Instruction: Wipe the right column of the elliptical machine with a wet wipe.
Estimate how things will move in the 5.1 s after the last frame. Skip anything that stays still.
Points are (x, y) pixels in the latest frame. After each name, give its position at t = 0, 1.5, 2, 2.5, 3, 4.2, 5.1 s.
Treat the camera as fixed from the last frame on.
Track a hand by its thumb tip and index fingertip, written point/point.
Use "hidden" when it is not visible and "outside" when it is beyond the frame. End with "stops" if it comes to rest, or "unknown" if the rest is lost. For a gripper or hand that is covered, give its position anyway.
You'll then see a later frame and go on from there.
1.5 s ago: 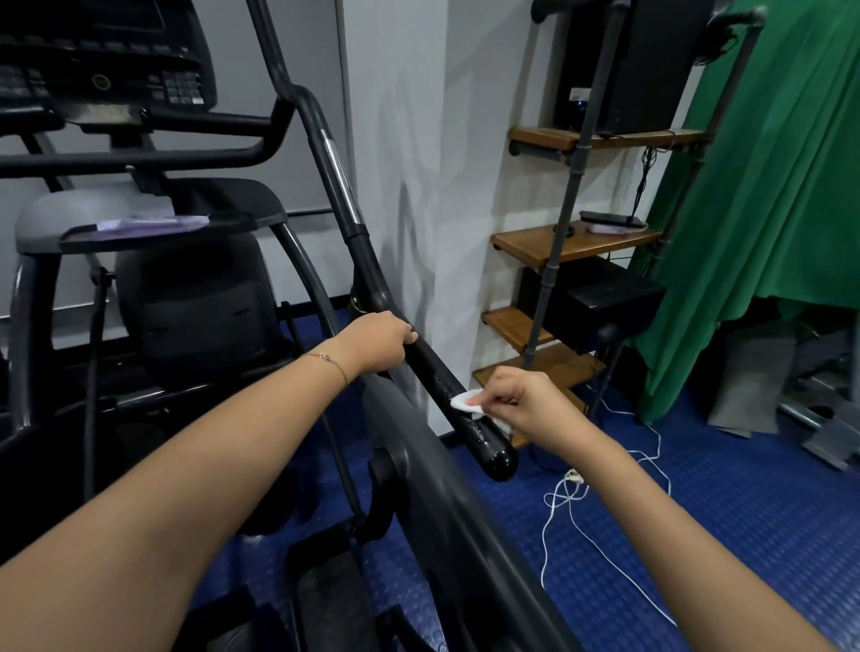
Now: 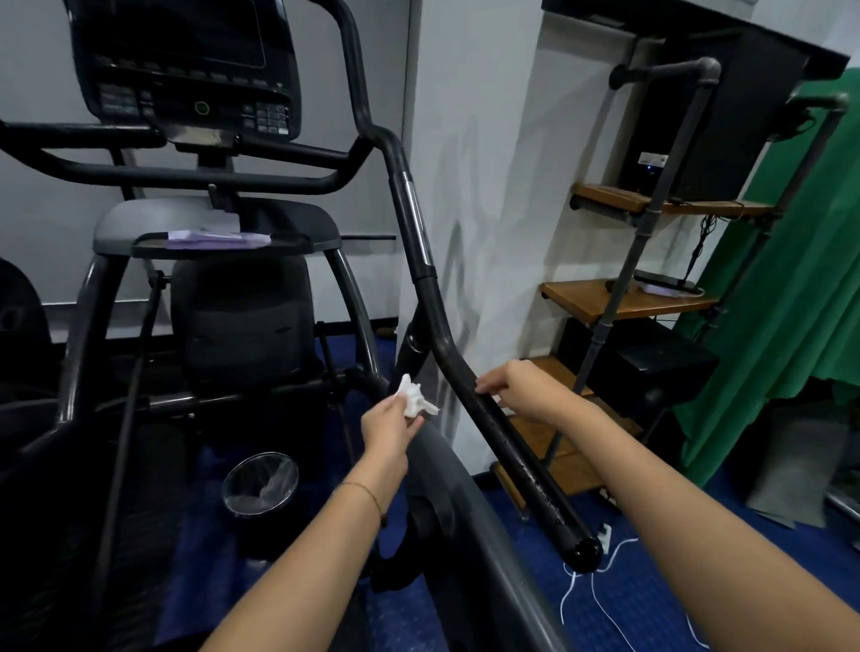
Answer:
white wet wipe: (415, 399) (467, 383) (467, 373) (452, 348) (461, 365) (502, 432) (547, 483)
left hand: (406, 399)/(410, 394) (461, 403)/(474, 378) (465, 387)/(475, 366) (456, 355)/(458, 340) (463, 373)/(462, 359) (507, 450)/(507, 424) (458, 413)/(497, 396)
right hand: (504, 389)/(477, 385) (492, 423)/(487, 401) (492, 421)/(485, 402) (490, 421)/(485, 404) (494, 424)/(508, 436) (526, 413)/(496, 410) (550, 484)/(541, 469)

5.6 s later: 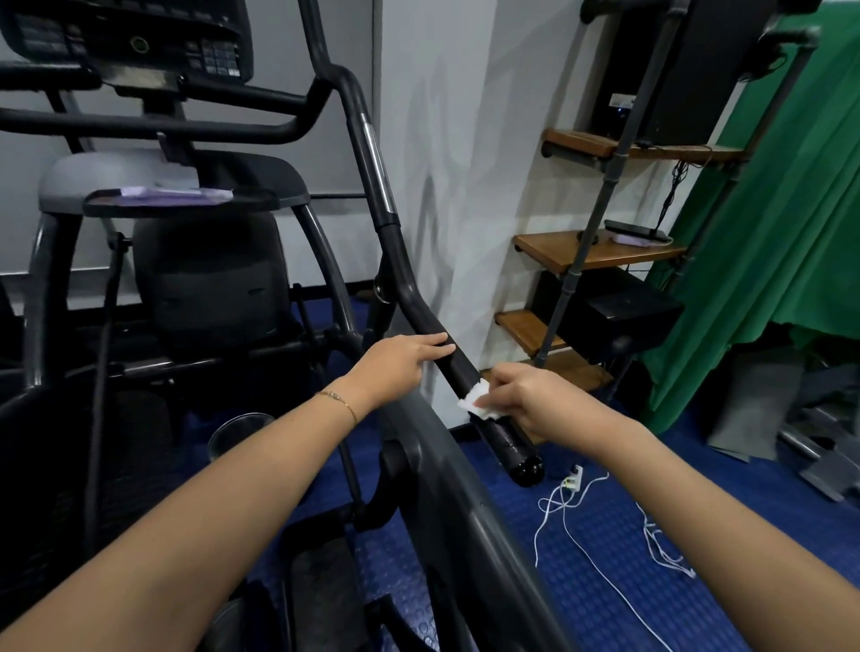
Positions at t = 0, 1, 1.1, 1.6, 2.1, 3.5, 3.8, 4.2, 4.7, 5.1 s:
white wet wipe: (478, 399) (483, 412) (501, 434) (482, 409) (495, 418) (468, 365) (438, 329) (445, 328) (452, 340) (455, 345)
left hand: (411, 356)/(455, 342) (394, 340)/(447, 325) (395, 339)/(448, 324) (399, 338)/(447, 324) (406, 334)/(446, 326) (404, 316)/(437, 309) (397, 315)/(436, 313) (396, 318)/(436, 312) (399, 315)/(436, 309) (405, 315)/(433, 306)
right hand: (497, 404)/(473, 398) (513, 437)/(483, 427) (531, 456)/(496, 449) (512, 420)/(480, 416) (519, 428)/(488, 424) (478, 371)/(461, 357) (457, 335)/(435, 324) (454, 338)/(441, 330) (464, 350)/(451, 341) (458, 347)/(458, 361)

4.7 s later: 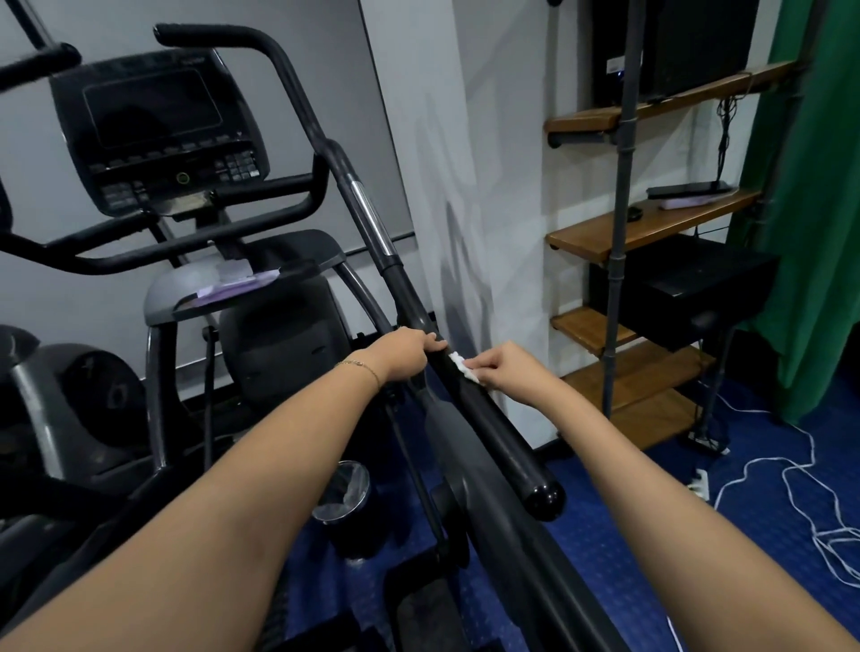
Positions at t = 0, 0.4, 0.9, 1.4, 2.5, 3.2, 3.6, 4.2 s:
white wet wipe: (464, 367) (467, 371) (497, 402) (490, 392) (405, 330) (443, 385) (480, 447) (447, 388)
left hand: (404, 353)/(446, 337) (411, 351)/(444, 335) (408, 348)/(443, 339) (406, 353)/(446, 338) (412, 329)/(423, 337) (448, 394)/(460, 394) (483, 446)/(508, 456) (456, 396)/(478, 396)
right hand: (477, 374)/(464, 368) (468, 373)/(476, 386) (483, 394)/(481, 412) (472, 381)/(479, 395) (429, 324)/(417, 334) (457, 329)/(413, 314) (467, 330)/(413, 321) (468, 330)/(413, 322)

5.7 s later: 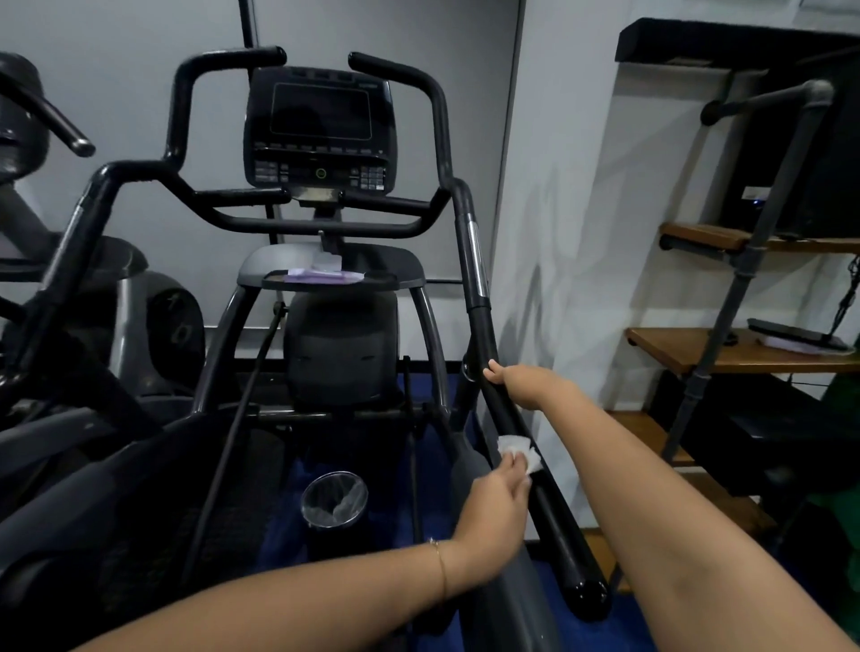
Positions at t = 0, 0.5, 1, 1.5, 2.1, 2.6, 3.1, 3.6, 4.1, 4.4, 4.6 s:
white wet wipe: (519, 452) (489, 369) (484, 380) (478, 342) (473, 309) (460, 243) (460, 219) (471, 204) (472, 196) (447, 172) (450, 172)
left hand: (522, 469)/(523, 444) (488, 360)/(503, 371) (472, 318)/(466, 313) (478, 278)/(461, 268) (480, 280)/(465, 274) (456, 248)/(457, 249) (460, 232)/(466, 219) (456, 219)/(474, 209) (456, 204)/(473, 199) (443, 179)/(452, 179) (445, 185)/(454, 179)
right hand: (534, 381)/(481, 362) (512, 350)/(503, 332) (491, 369)/(488, 369) (484, 336)/(485, 343) (479, 302)/(478, 303) (465, 234)/(465, 233) (473, 249)/(465, 242) (471, 247)/(469, 232) (468, 245)/(469, 228) (472, 258)/(471, 241) (471, 264)/(470, 244)

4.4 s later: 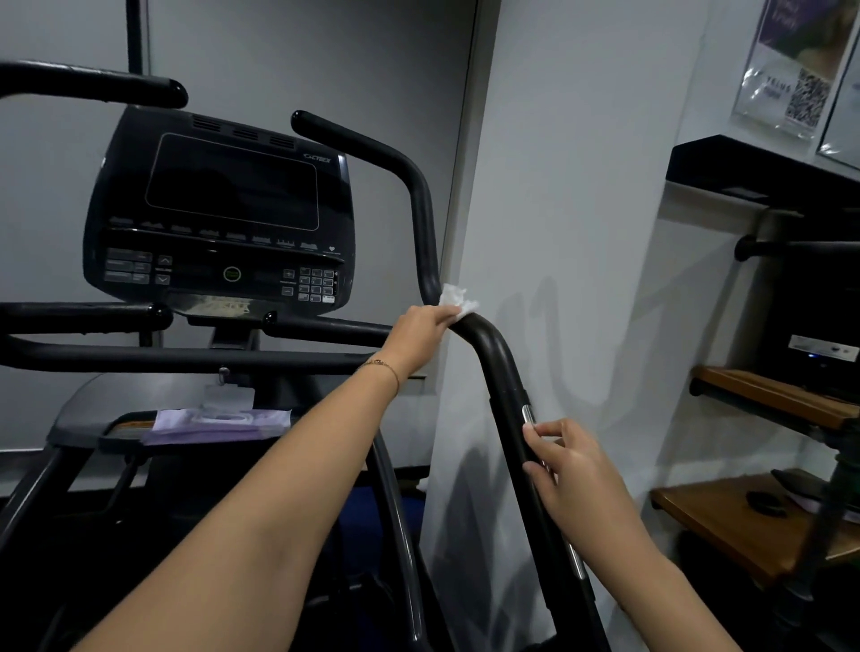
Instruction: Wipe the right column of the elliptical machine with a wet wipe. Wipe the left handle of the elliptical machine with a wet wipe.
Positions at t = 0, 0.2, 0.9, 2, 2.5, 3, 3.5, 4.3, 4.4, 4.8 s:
white wet wipe: (457, 301) (464, 304) (488, 311) (332, 388) (289, 359) (344, 307) (327, 317) (347, 317) (312, 312) (392, 327)
left hand: (453, 313)/(463, 311) (458, 324)/(468, 313) (469, 309)/(480, 317) (333, 355)/(343, 357) (285, 329)/(285, 323) (263, 313)/(266, 294) (277, 324)/(271, 308) stops
right hand: (529, 470)/(523, 434) (526, 477)/(519, 439) (522, 466)/(526, 437) (333, 367)/(330, 365) (313, 331)/(315, 326) (347, 292)/(351, 292) (338, 326)/(326, 312) (335, 331)/(326, 318) (299, 325)/(290, 308) (391, 335)/(390, 322)

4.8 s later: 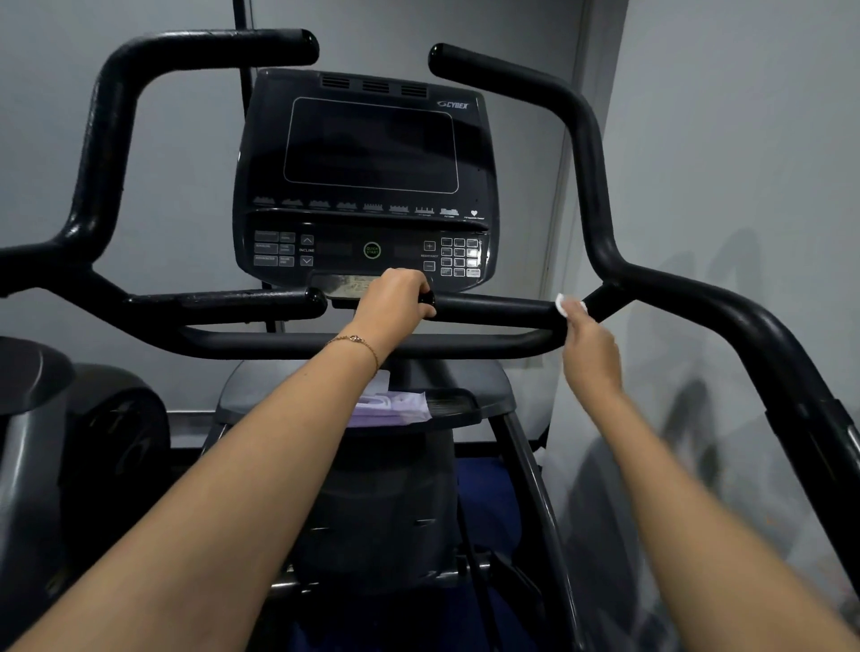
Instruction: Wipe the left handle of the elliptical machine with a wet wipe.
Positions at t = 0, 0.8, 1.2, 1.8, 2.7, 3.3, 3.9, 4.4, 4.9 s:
white wet wipe: (566, 305) (431, 334) (529, 332) (555, 300) (500, 334) (427, 401) (126, 475) (57, 439) (83, 406)
left hand: (433, 304)/(424, 290) (429, 305)/(424, 288) (431, 303)/(424, 287) (431, 303)/(424, 289) (485, 329)/(490, 336) (392, 339)/(391, 357) (154, 378)/(161, 383) (2, 387)/(8, 372) (23, 352)/(55, 371)
right hand: (568, 315)/(561, 299) (440, 335)/(440, 326) (534, 336)/(532, 322) (557, 311)/(542, 304) (520, 321)/(508, 316) (435, 387)/(425, 402) (132, 417)/(147, 403) (114, 369)/(73, 377) (165, 377)/(124, 357)

